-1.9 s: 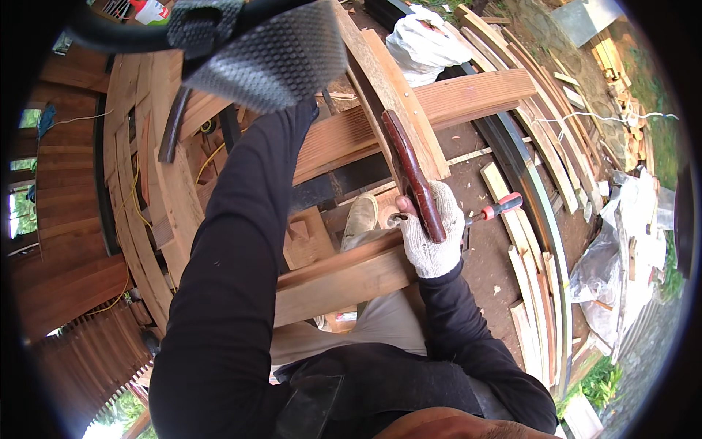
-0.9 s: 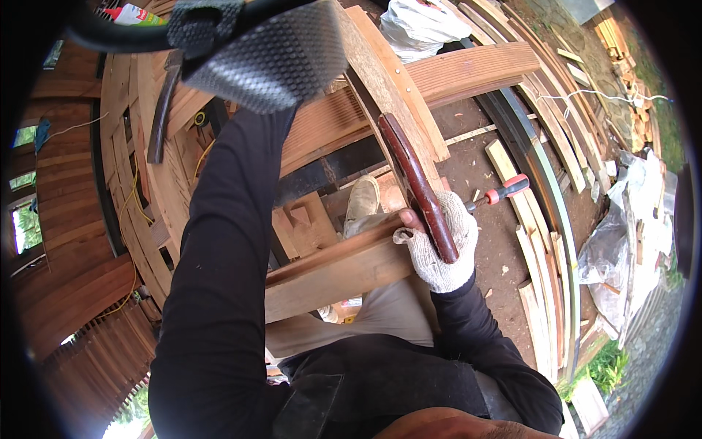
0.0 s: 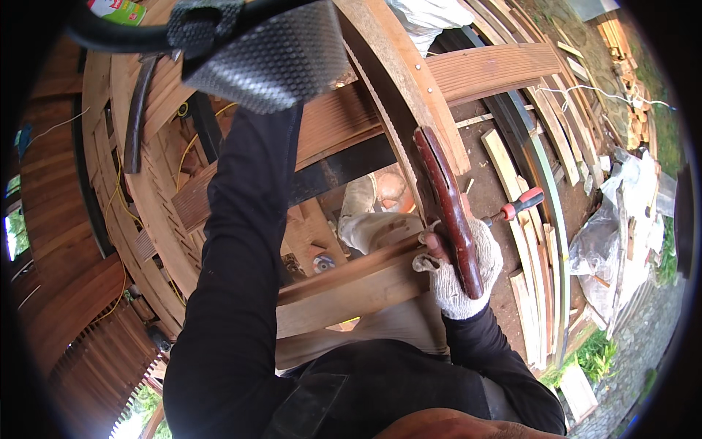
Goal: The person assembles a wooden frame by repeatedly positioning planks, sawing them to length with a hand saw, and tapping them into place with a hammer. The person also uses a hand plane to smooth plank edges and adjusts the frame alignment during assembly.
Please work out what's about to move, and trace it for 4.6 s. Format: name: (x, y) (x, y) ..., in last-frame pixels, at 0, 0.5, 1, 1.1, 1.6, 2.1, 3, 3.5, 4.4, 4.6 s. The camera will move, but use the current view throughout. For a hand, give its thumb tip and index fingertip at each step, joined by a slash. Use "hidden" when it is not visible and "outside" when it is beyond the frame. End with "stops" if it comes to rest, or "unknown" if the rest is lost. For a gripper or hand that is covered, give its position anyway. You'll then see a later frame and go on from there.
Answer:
hand saw with reddish-brown handle: (417, 134) (392, 92) (394, 91) (418, 133) (428, 145) (396, 74) (391, 70) (369, 36) (370, 34) outside
left hand: outside/(295, 5) outside/(294, 7) outside/(293, 9) outside/(297, 3) outside/(294, 10) outside/(294, 8) outside/(273, 10) outside/(298, 7) outside/(296, 6) outside
right hand: (420, 246)/(430, 227) (410, 214)/(423, 187) (415, 209)/(424, 183) (427, 242)/(437, 220) (432, 252)/(446, 214) (415, 189)/(424, 170) (416, 190)/(426, 161) (401, 152)/(409, 125) (402, 147)/(412, 123) (404, 88)/(424, 71)

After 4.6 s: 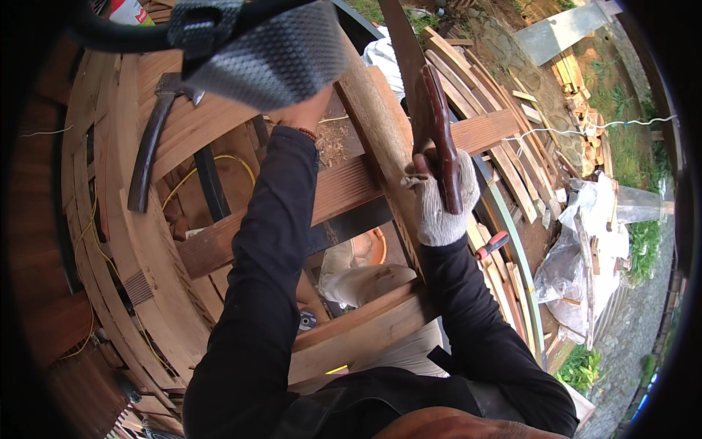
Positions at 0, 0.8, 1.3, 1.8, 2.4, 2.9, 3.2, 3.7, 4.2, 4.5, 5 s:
hand saw with reddish-brown handle: (421, 82) (394, 49) (403, 61) (406, 64) (404, 60) (405, 61) (404, 61) (412, 59) stops
left hand: (319, 58)/(313, 62) (319, 72)/(309, 78) (328, 99)/(321, 80) (330, 96)/(324, 77) (325, 95)/(325, 76) (325, 95)/(324, 81) (325, 94)/(325, 81) (324, 93)/(324, 80) (316, 98)/(311, 84) stops
right hand: (413, 166)/(427, 151) (372, 65)/(388, 58) (388, 62)/(388, 53) (391, 67)/(388, 63) (384, 64)/(386, 62) (390, 65)/(388, 65) (390, 62)/(388, 63) (391, 61)/(390, 56) (392, 59)/(391, 61) (394, 62)/(393, 61) (392, 60)/(393, 55)

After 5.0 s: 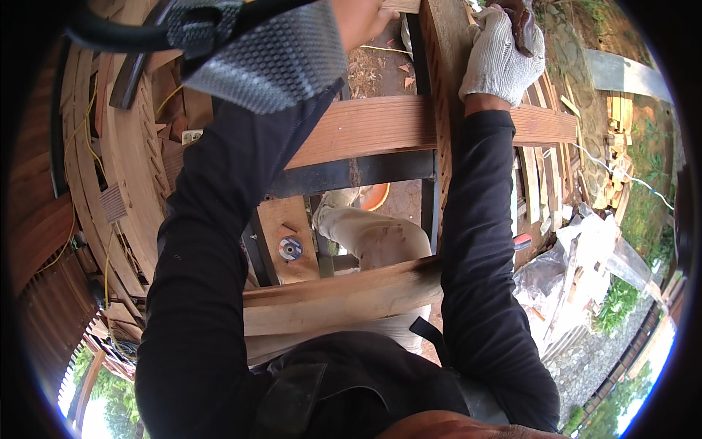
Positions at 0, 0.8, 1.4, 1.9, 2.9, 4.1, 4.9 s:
hand saw with reddish-brown handle: (519, 20) outside outside outside outside outside outside
left hand: (390, 13)/outside (380, 13)/outside (373, 15)/outside (371, 17)/outside (378, 20)/outside (301, 17)/outside (301, 19)/outside
right hand: (499, 10)/(501, 6) (467, 7)/outside outside (491, 16)/(487, 9) (480, 10)/(486, 9) (332, 47)/(337, 31) (333, 49)/(339, 31)

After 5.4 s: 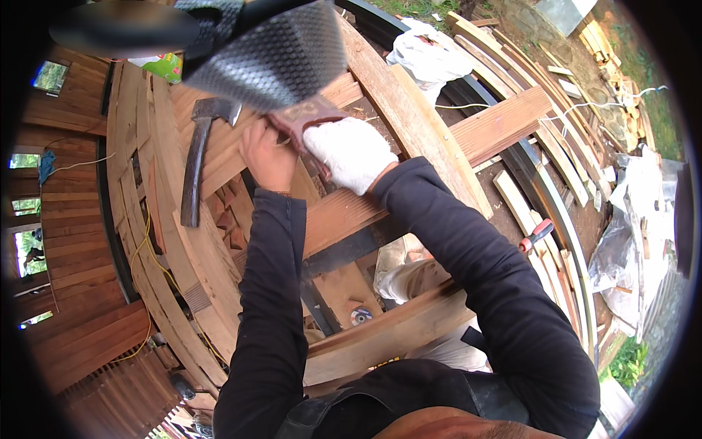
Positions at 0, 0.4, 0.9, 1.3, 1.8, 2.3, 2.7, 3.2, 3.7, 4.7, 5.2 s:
hand saw with reddish-brown handle: (302, 114) (375, 25) (406, 18) (399, 22) (376, 10) (329, 45) (248, 83) (213, 128) (218, 106) stops
left hand: (293, 132)/(282, 119) (308, 130)/(292, 114) (340, 98)/(332, 92) (327, 92)/(318, 94) (323, 167)/(318, 167) (311, 187)/(302, 204) (322, 186)/(312, 208) (323, 188)/(313, 207) (324, 191)/(314, 213) (336, 199)/(320, 213) (346, 193)/(330, 205)
right hand: (322, 153)/(320, 140) (360, 87)/(373, 72) (386, 61)/(403, 50) (380, 62)/(397, 52) (366, 75)/(375, 67) (345, 87)/(348, 75) (308, 121)/(297, 111) (283, 136)/(263, 129) (275, 45)/(263, 37) (246, 37)/(256, 5) (253, 31)/(255, 11)

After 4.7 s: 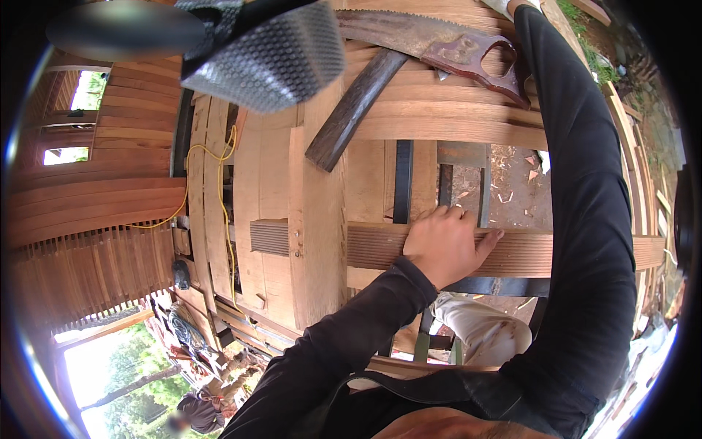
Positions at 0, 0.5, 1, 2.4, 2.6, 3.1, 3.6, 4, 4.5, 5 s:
thin wooden slat: hidden hidden outside (620, 156) (545, 201) (490, 137) (491, 132) (473, 135) (473, 134) (499, 130)
left hand: (496, 234)/(465, 230) (505, 232)/(474, 225) (510, 226)/(482, 221) (515, 188)/(507, 177) (481, 147)/(487, 134) (411, 130)/(421, 122) (371, 123)/(391, 109) (366, 125)/(390, 113) (369, 126)/(391, 116) (383, 123)/(403, 117)
right hand: outside outside (544, 23)/(548, 10) (623, 326)/(623, 312) (607, 295)/(604, 289) (605, 153)/(615, 147) (599, 160)/(599, 142) (599, 165)/(598, 145) (599, 164)/(599, 146) (594, 169)/(593, 160)

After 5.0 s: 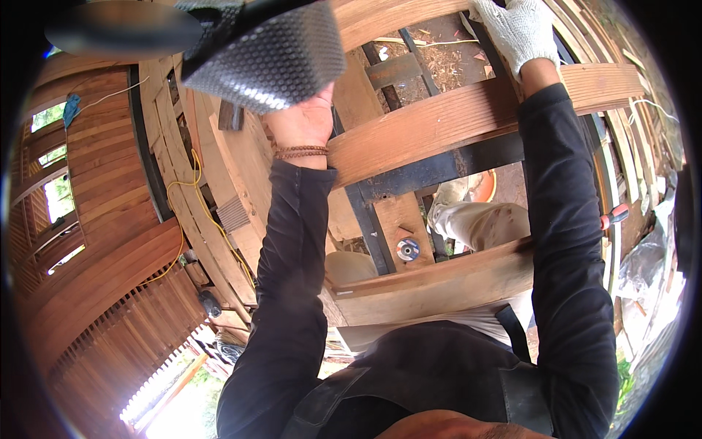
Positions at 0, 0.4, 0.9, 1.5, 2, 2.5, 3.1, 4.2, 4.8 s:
hand saw with reddish-brown handle: outside outside outside outside outside outside (206, 11) stops
hatchet with dark handle: (231, 115) (231, 115) (231, 115) (231, 115) (231, 115) (231, 115) (245, 43) (536, 52) (567, 106)
thin wooden slat: (367, 22) (398, 19) (365, 33) (362, 34) (343, 40) (324, 54) (378, 22) (338, 41) (272, 81)
left hand: (274, 75)/(292, 62) (345, 69)/(330, 47) (350, 74)/(328, 37) (345, 75)/(324, 40) (356, 70)/(328, 36) (370, 63)/(336, 33) (363, 78)/(326, 39) outside (435, 11)/outside
right hand: (487, 4)/outside outside outside outside outside outside (224, 83)/(246, 41) (513, 23)/(513, 6) (561, 33)/outside

